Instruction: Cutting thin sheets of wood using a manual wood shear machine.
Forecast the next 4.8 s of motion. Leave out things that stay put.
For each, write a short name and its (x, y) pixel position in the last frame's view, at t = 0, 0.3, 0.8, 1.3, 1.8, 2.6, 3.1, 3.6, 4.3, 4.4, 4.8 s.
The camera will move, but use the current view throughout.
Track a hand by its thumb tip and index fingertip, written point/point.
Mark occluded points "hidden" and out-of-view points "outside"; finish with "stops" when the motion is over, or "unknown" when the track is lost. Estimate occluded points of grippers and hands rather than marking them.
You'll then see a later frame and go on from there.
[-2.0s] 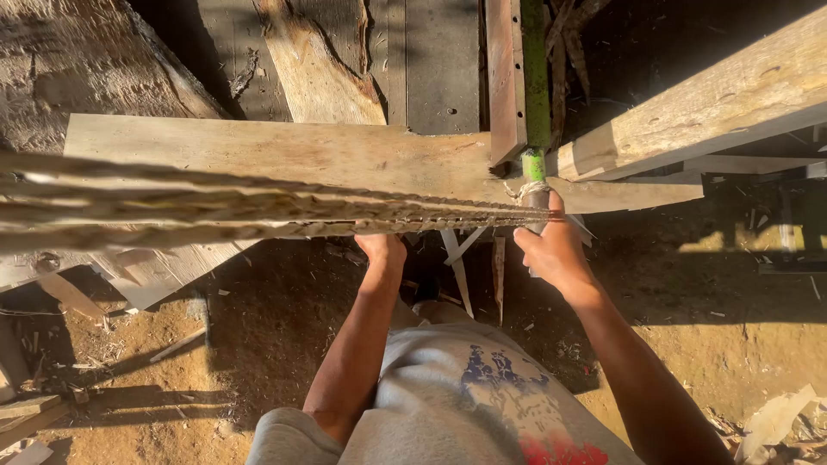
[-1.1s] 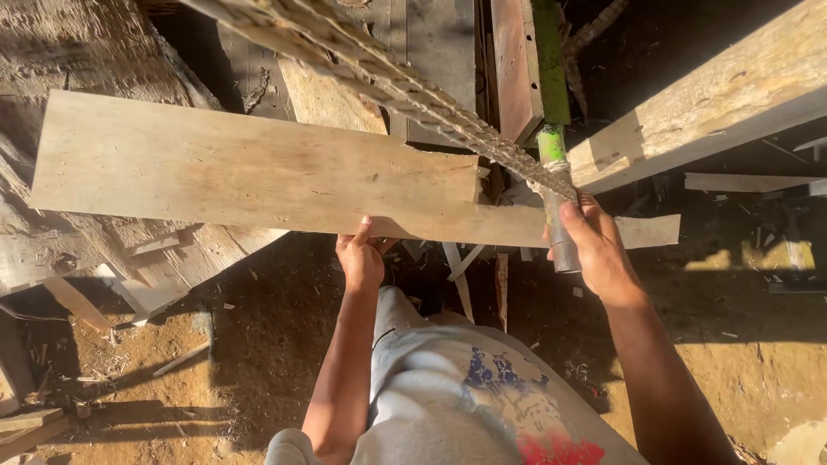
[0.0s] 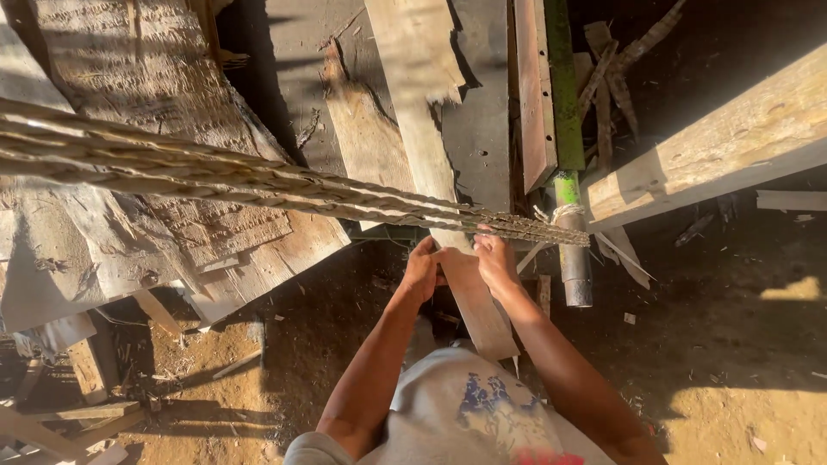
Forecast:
long notched wood veneer sheet: (424, 123) (428, 139) (432, 121) (437, 95) (317, 83) (305, 149) (246, 153) (268, 197) (297, 132) (310, 122) (369, 113)
green shear lever with blade: (553, 110) (553, 110) (553, 110) (553, 110) (553, 110) (532, 127) (532, 129) (512, 80) stops
left hand: (447, 247)/(451, 238) (440, 237)/(430, 221) (429, 188)/(431, 192) (422, 94)/(426, 103) (283, 107)/(282, 104) (330, 167)/(326, 167) (325, 193)/(320, 193) (325, 239)/(315, 231) (322, 204)/(320, 189) (318, 187)/(316, 172) (331, 204)/(337, 193)
right hand: (476, 246)/(478, 233) (494, 280)/(482, 274) (478, 311)/(504, 258) (553, 334)/(572, 307) (596, 231)/(583, 218) (536, 294)/(552, 257) (536, 281)/(546, 270) (507, 288)/(526, 267) (470, 326)/(475, 321) (443, 331)/(446, 327) (377, 302)/(375, 301)

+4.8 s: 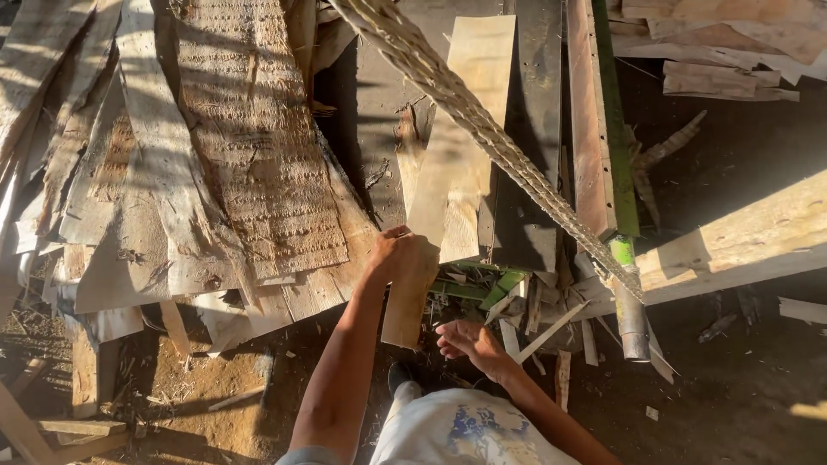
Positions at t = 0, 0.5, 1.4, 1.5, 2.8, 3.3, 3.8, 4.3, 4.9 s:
long notched wood veneer sheet: (455, 161) (376, 223) (469, 155) (487, 165) (543, 170) (550, 160) (554, 146) (548, 140) (529, 152)
green shear lever with blade: (605, 149) (605, 149) (605, 149) (605, 149) (656, 148) (643, 126) (644, 130) (625, 145) (656, 151)
left hand: (407, 236)/(409, 228) (292, 306)/(312, 285) (435, 251)/(433, 248) (450, 246)/(451, 242) (511, 259)/(502, 226) (515, 262)/(504, 231) (515, 237)/(508, 209) (521, 233)/(510, 207) (489, 243)/(484, 217)
right hand: (446, 333)/(439, 334) (462, 205)/(501, 167) (484, 157)/(531, 143) (467, 240)/(492, 213) (632, 318)/(638, 291) (628, 309)/(637, 280) (613, 313)/(633, 287) (595, 334)/(614, 303) (604, 339)/(623, 323)

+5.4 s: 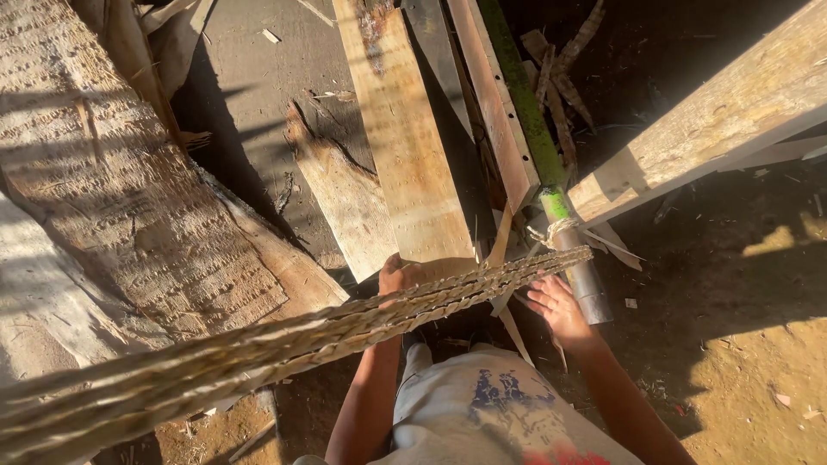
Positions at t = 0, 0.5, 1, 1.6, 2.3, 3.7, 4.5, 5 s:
long notched wood veneer sheet: (407, 136) (411, 147) (396, 135) (405, 137) (416, 124) (417, 127) (276, 191) (272, 200)
green shear lever with blade: (514, 116) (514, 116) (514, 116) (508, 88) (498, 95) (485, 104) stops
thin veneer offcut strip: (499, 252) (482, 255) (518, 289) hidden hidden hidden hidden hidden
left hand: (416, 265)/(409, 254) (415, 273)/(416, 275) (403, 260)/(409, 260) (414, 280)/(406, 263) (427, 262)/(420, 245) (414, 247)/(398, 235) (178, 348)/(192, 307) (286, 211)/(291, 219)
right hand: (566, 281)/(544, 271) (486, 268)/(485, 281) (525, 331)/(528, 319) (614, 250)/(572, 252) (549, 279)/(554, 262) (543, 279)/(547, 254) (542, 277)/(546, 242) (533, 281)/(547, 243)

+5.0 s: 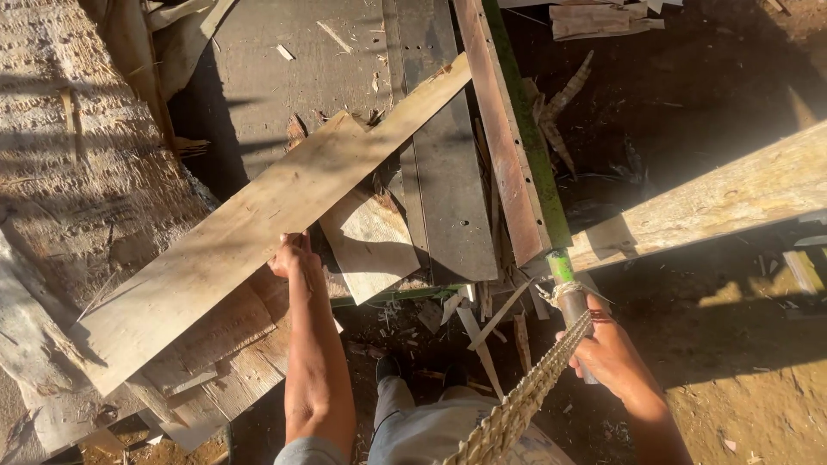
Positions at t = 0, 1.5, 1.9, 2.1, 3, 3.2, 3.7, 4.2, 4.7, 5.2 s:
long notched wood veneer sheet: (265, 220) (239, 195) (188, 225) (189, 217) (315, 228) (395, 176) (453, 161) (465, 130) (467, 130) (471, 149)
green shear lever with blade: (519, 155) (491, 176) (514, 170) (521, 159) (519, 115) (519, 115) (519, 115) (530, 123) (523, 141) (525, 165)
left hand: (280, 232)/(283, 240) (240, 218)/(227, 225) (220, 244)/(208, 246) (203, 255)/(177, 256) (296, 281)/(293, 261) (392, 290)/(389, 272) (459, 323)/(436, 293) (454, 284)/(440, 261) (468, 279)/(448, 250) (472, 276)/(452, 249)
right hand: (556, 333)/(568, 293) (515, 331)/(528, 309) (552, 333)/(563, 320) (572, 336)/(571, 324) (476, 408)/(478, 400) (460, 386)/(460, 381) (586, 334)/(558, 322) (588, 319)/(595, 287) (571, 315)/(581, 276) (552, 316)/(566, 286)

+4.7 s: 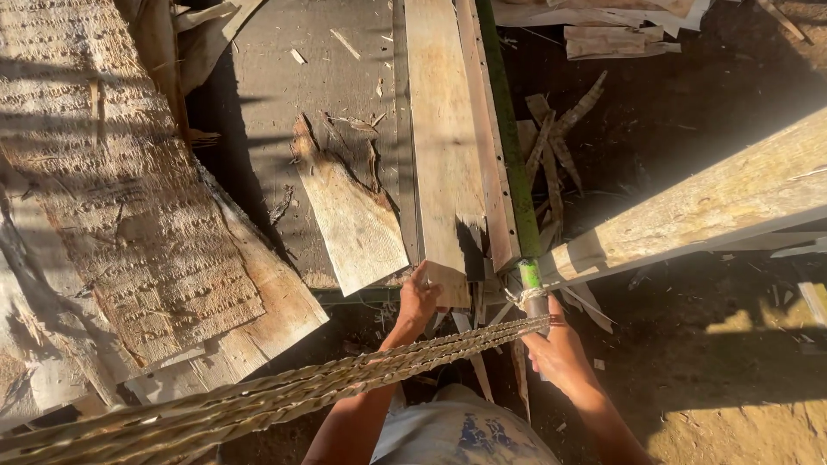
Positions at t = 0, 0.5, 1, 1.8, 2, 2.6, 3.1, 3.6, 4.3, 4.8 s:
long notched wood veneer sheet: (446, 142) (450, 161) (444, 146) (454, 148) (454, 148) (447, 147) (432, 177) (352, 156) outside hidden
green shear lever with blade: (501, 155) (506, 181) (499, 165) (518, 161) (493, 171) (505, 146) (504, 136) (513, 140) stops
left hand: (439, 289)/(423, 259) (442, 286)/(427, 258) (436, 283)/(418, 252) (646, 320)/(636, 305) (563, 324)/(540, 321) (443, 299)/(440, 317) (418, 304)/(419, 300) (373, 342)/(365, 319) outside (304, 371)/(293, 340)
right hand: (523, 329)/(540, 291) (515, 331)/(533, 301) (514, 327)/(524, 306) (550, 341)/(547, 350) (502, 344)/(512, 355) (531, 331)/(537, 328) (552, 328)/(536, 319) (471, 365)/(468, 361) (401, 364)/(403, 357) (345, 399)/(344, 349)

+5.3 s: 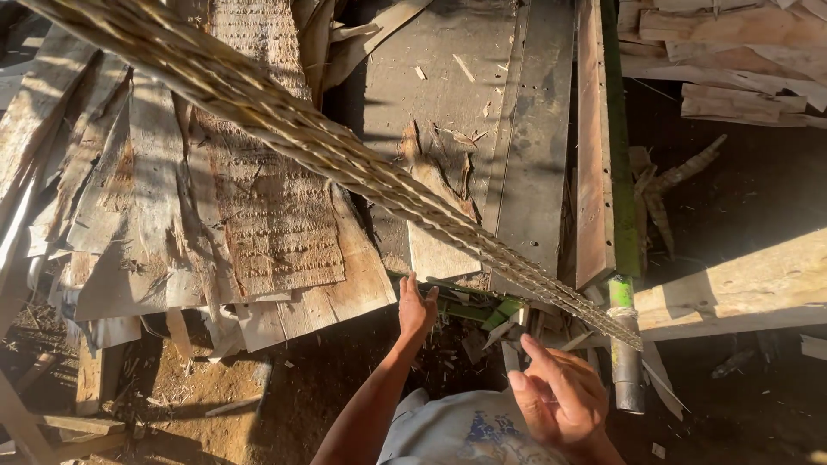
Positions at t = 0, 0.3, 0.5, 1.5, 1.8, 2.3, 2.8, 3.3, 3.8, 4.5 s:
green shear lever with blade: (606, 168) (606, 168) (606, 168) (606, 168) (612, 171) (595, 189) (593, 191) (591, 179) (602, 167) (599, 176)
short pointed veneer piece with bark edge: (439, 213) (440, 205) (445, 211) (512, 238) (529, 204) (544, 190) (541, 193) (506, 190) (503, 178) (542, 189)
left hand: (435, 289)/(409, 271) (424, 269)/(408, 268) (405, 255)/(409, 254) (487, 296)/(483, 294) (505, 256)/(500, 253) (517, 238)/(508, 233) (511, 240)/(509, 234) (479, 240)/(458, 216) (501, 224)/(502, 229) (525, 233)/(511, 205)
right hand: (506, 371)/(518, 333) (517, 379)/(509, 347) (510, 385)/(498, 356) (541, 330)/(541, 326) (664, 343)/(624, 325) (587, 351)/(607, 320) (585, 354)/(602, 328) (583, 348)/(595, 331) (593, 340)/(602, 335) (590, 345)/(602, 325)

